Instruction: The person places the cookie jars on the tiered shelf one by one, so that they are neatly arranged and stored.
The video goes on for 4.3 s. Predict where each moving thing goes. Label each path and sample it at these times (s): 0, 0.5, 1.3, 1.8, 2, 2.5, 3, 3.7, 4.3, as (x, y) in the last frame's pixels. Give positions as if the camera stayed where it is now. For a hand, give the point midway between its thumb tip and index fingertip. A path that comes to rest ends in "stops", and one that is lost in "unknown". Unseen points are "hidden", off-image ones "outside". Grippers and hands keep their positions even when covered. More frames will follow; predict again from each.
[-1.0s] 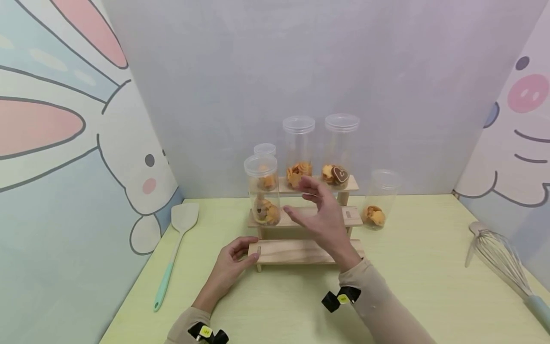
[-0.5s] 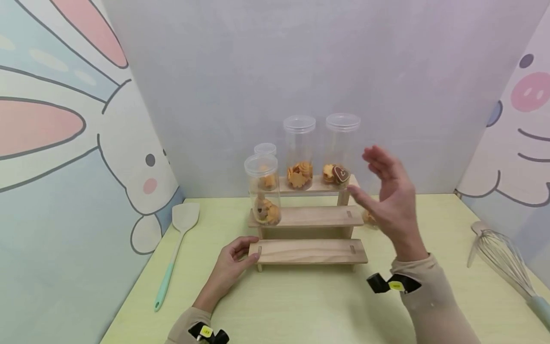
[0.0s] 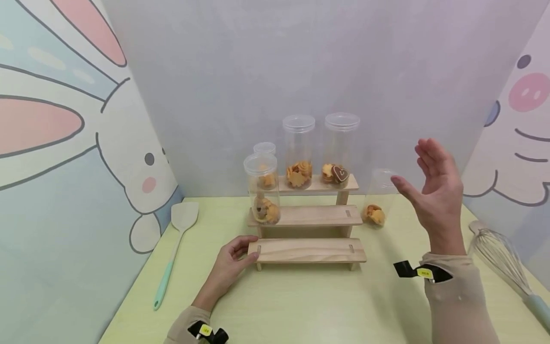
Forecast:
clear lidded jar of golden cookies: (379, 199) (379, 199) (379, 199) (379, 199) (383, 197) (402, 181) (411, 163) (358, 167) (305, 182)
right hand: (415, 162) (404, 180) (383, 204) (382, 206) (385, 205) (400, 191) (405, 177) (355, 184) (307, 195)

